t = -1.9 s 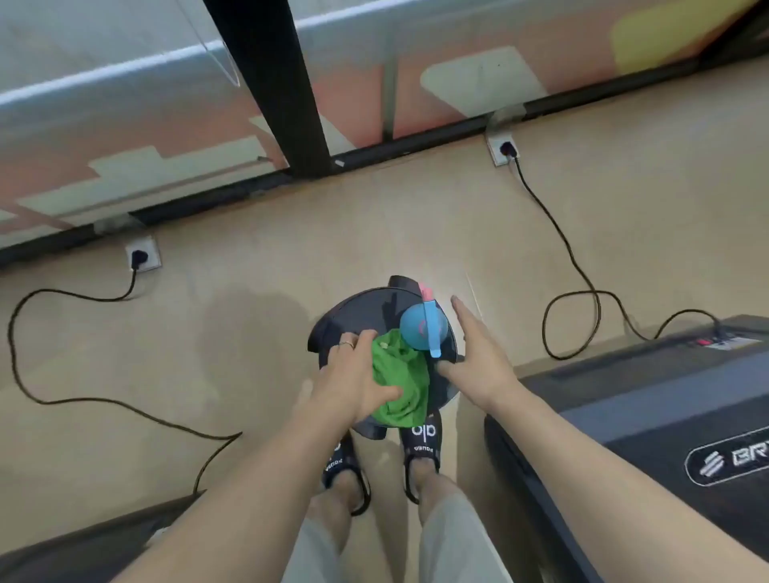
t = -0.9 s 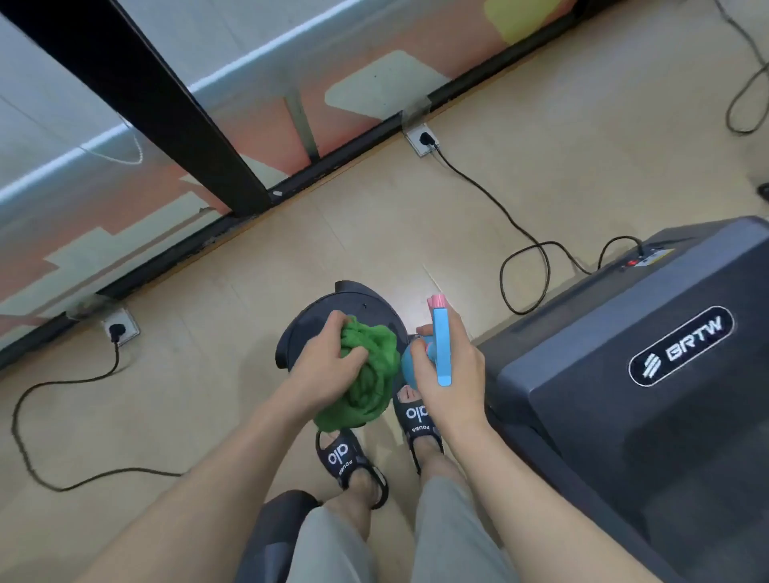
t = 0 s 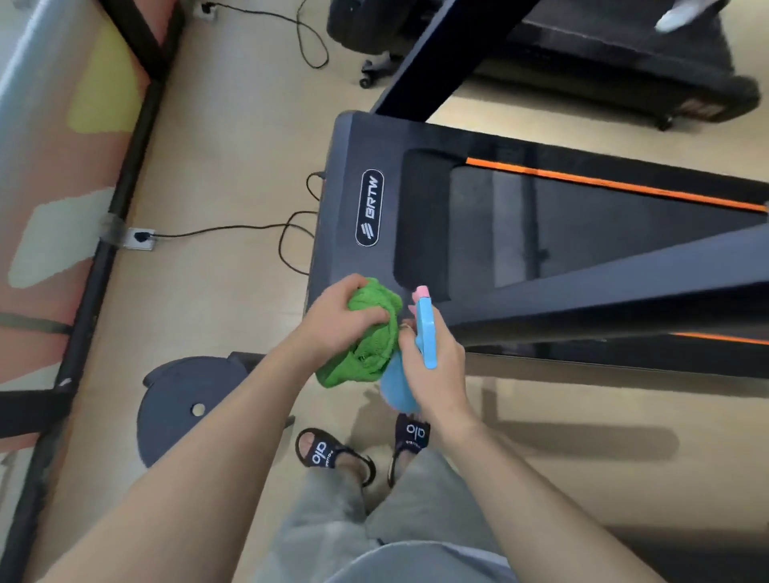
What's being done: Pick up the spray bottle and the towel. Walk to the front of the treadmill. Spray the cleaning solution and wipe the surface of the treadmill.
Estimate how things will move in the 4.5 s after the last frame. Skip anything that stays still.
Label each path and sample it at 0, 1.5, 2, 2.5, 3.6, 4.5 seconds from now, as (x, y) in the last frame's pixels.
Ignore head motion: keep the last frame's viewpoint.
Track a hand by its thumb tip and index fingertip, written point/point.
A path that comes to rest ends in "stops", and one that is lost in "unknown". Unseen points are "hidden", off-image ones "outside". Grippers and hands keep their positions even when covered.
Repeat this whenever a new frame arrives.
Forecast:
green towel: (367, 337) (709, 408) (721, 374) (690, 327) (555, 305) (500, 313)
blue spray bottle with pink nozzle: (412, 356) (741, 463) outside (752, 370) (593, 331) (570, 325)
left hand: (390, 314)/(380, 299) (744, 403)/(738, 382) (743, 363)/(731, 347) (683, 315)/(678, 307) (553, 292)/(549, 289) (497, 297)/(488, 295)
right hand: (407, 327)/(412, 291) (742, 448)/(749, 425) outside (750, 355)/(734, 342) (592, 311)/(578, 302) (548, 306)/(552, 310)

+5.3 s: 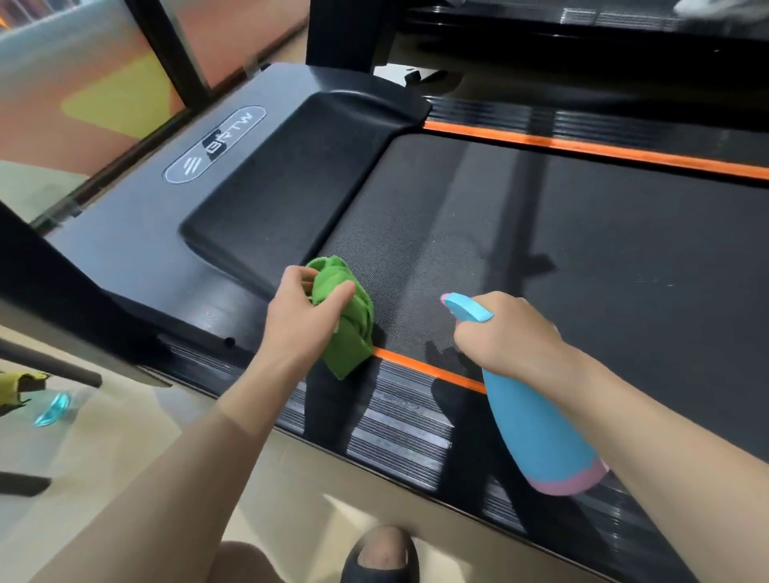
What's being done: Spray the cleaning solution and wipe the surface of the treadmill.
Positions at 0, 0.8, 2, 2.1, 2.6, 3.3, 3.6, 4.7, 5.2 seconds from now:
green towel: (344, 316) (394, 306) (390, 307) (391, 307) (389, 308) (380, 306) (369, 293) (254, 254) (265, 259)
blue spray bottle with pink nozzle: (526, 399) (485, 325) (502, 318) (497, 308) (512, 315) (454, 321) (464, 319) (437, 338) (477, 347)
left hand: (352, 282)/(328, 278) (431, 321)/(411, 310) (411, 318)/(390, 326) (411, 317)/(390, 325) (412, 316)/(389, 326) (422, 325)/(394, 321) (390, 304)/(376, 297) (227, 237)/(233, 266) (246, 239)/(246, 265)
right hand: (468, 327)/(482, 336) (484, 277)/(470, 256) (482, 282)/(467, 265) (483, 286)/(473, 272) (501, 298)/(483, 260) (432, 312)/(420, 289) (457, 319)/(440, 304) (399, 327)/(398, 324) (425, 334)/(429, 332)

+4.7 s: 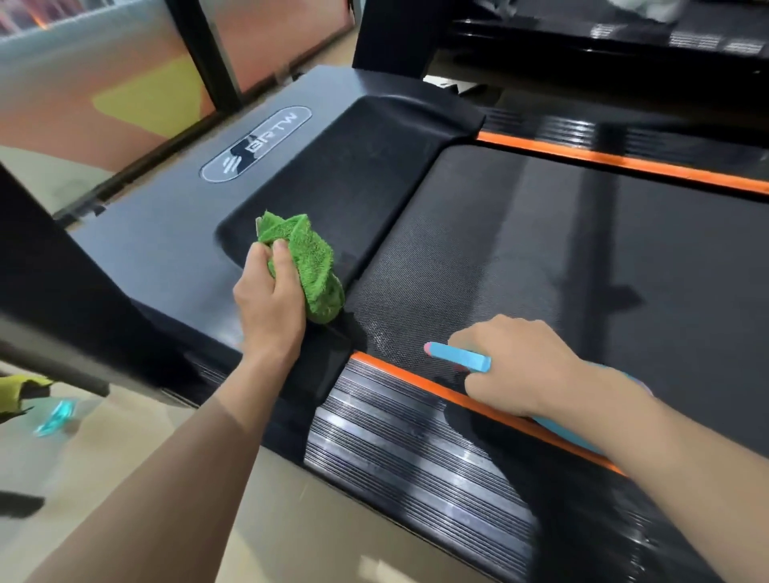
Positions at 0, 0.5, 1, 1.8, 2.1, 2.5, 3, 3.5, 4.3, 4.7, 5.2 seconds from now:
green towel: (306, 267) (320, 274) (410, 318) (439, 334) (376, 300) (410, 312) (426, 320) (420, 315) (406, 319) stops
blue spray bottle with pink nozzle: (529, 385) (587, 402) (648, 433) (637, 397) (645, 403) (655, 395) (741, 443) outside outside outside outside
left hand: (279, 245)/(282, 279) (300, 249)/(297, 279) (422, 307)/(401, 320) (457, 333)/(441, 337) (383, 296)/(370, 296) (420, 319)/(400, 308) (422, 314)/(405, 320) (433, 310)/(407, 319) (405, 315)/(393, 331) stops
right hand: (477, 366)/(476, 362) (513, 378)/(519, 376) (595, 411)/(592, 399) (577, 379)/(567, 363) (572, 378)/(567, 365) (592, 373)/(586, 360) (660, 409)/(628, 399) (690, 438)/(659, 422) (702, 442)/(700, 439) (654, 439)/(655, 436) (732, 426)/(748, 431)

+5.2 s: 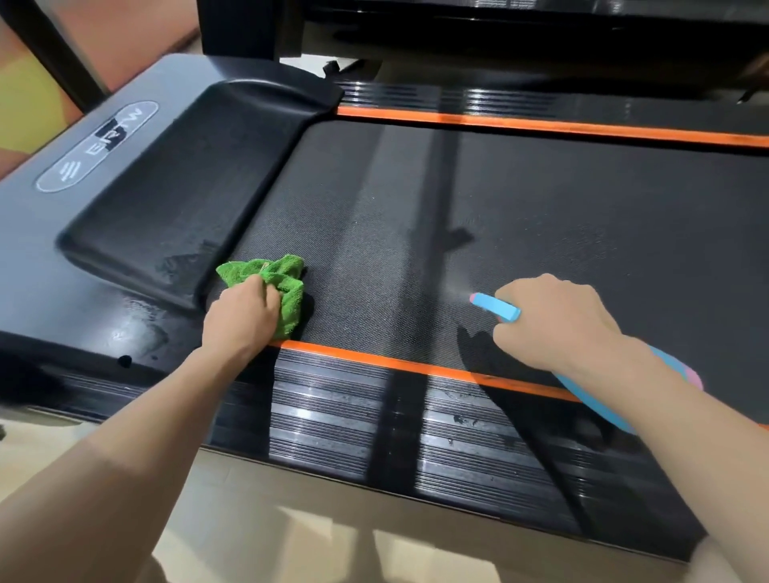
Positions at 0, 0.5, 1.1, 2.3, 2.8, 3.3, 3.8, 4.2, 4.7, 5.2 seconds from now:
green towel: (268, 290) (272, 292) (445, 323) (377, 273) (368, 293) (398, 313) (449, 328) (535, 341) (534, 345) (517, 334)
blue spray bottle with pink nozzle: (589, 358) (581, 367) (563, 345) (588, 322) (599, 319) (618, 329) (691, 358) outside outside outside
left hand: (268, 284)/(257, 303) (297, 292)/(265, 294) (455, 337)/(441, 329) (383, 261)/(369, 266) (374, 285)/(358, 289) (405, 314)/(386, 315) (457, 327)/(439, 327) (547, 353)/(528, 350) (541, 343)/(521, 346) (518, 330)/(499, 339)
right hand: (505, 318)/(513, 319) (519, 335)/(515, 334) (519, 295)/(515, 286) (528, 300)/(532, 300) (542, 300)/(547, 297) (553, 309)/(548, 304) (635, 319)/(628, 312) (740, 414)/(737, 406) (717, 429)/(735, 434) (702, 453)/(717, 458)

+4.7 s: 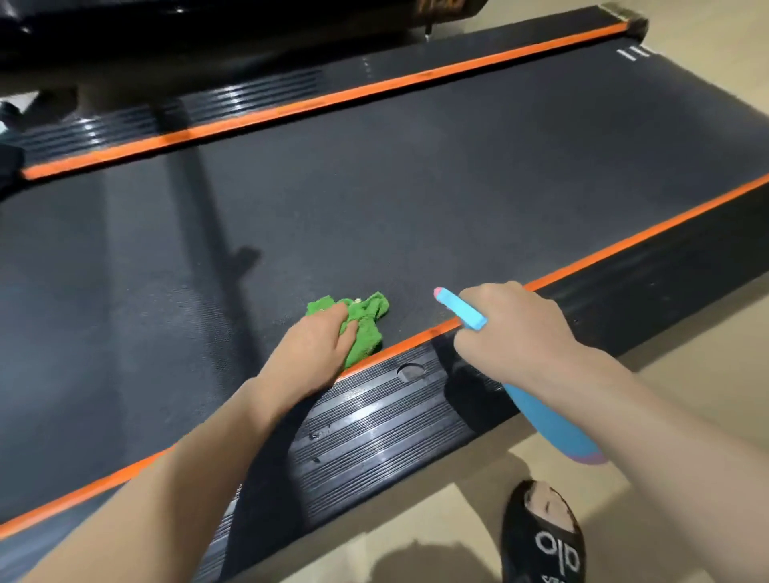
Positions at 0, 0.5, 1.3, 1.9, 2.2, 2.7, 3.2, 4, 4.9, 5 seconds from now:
green towel: (351, 326) (331, 326) (314, 328) (348, 317) (426, 282) (401, 289) (401, 291) (460, 276) (474, 269) (433, 289)
blue spray bottle with pink nozzle: (529, 382) (540, 406) (594, 386) (601, 378) (584, 320) (537, 208) (536, 227) (546, 245) (631, 210) (625, 210)
left hand: (355, 321)/(342, 333) (331, 322)/(318, 340) (313, 324)/(305, 348) (363, 312)/(351, 326) (447, 282)/(434, 291) (413, 287)/(405, 294) (412, 284)/(406, 291) (480, 282)/(467, 289) (475, 261)/(463, 271) (438, 283)/(423, 298)
right hand: (474, 326)/(480, 326) (474, 348)/(482, 348) (537, 315)/(539, 316) (553, 310)/(547, 311) (547, 264)/(533, 265) (522, 194)/(503, 153) (525, 212)/(509, 179) (543, 223)/(527, 187) (625, 190)/(603, 154) (616, 186)/(597, 150)

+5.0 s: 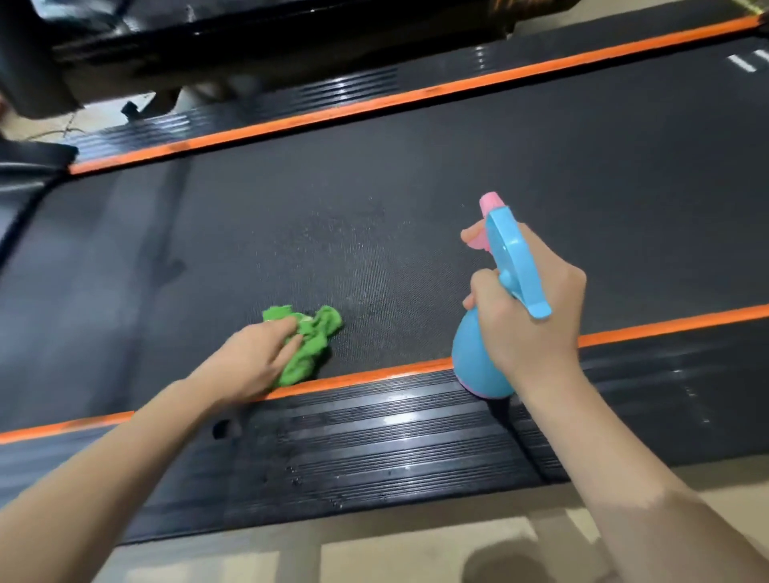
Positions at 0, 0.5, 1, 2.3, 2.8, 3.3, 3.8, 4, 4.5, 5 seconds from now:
green towel: (303, 341) (361, 327) (374, 323) (244, 345) (4, 380) outside outside outside outside outside
blue spray bottle with pink nozzle: (495, 310) (470, 307) (416, 337) (327, 332) (222, 332) (144, 338) (204, 330) (282, 338) (240, 331) (104, 360)
left hand: (308, 337)/(290, 348) (360, 320)/(347, 327) (383, 321)/(371, 327) (242, 343)/(238, 350) outside outside outside outside outside outside
right hand: (488, 275)/(470, 224) (467, 277)/(447, 243) (413, 305)/(390, 271) (324, 292)/(294, 270) (188, 333)/(179, 333) (100, 343)/(98, 338) (173, 331)/(161, 329) (244, 316)/(243, 314) (196, 331)/(190, 327) (66, 366)/(54, 365)

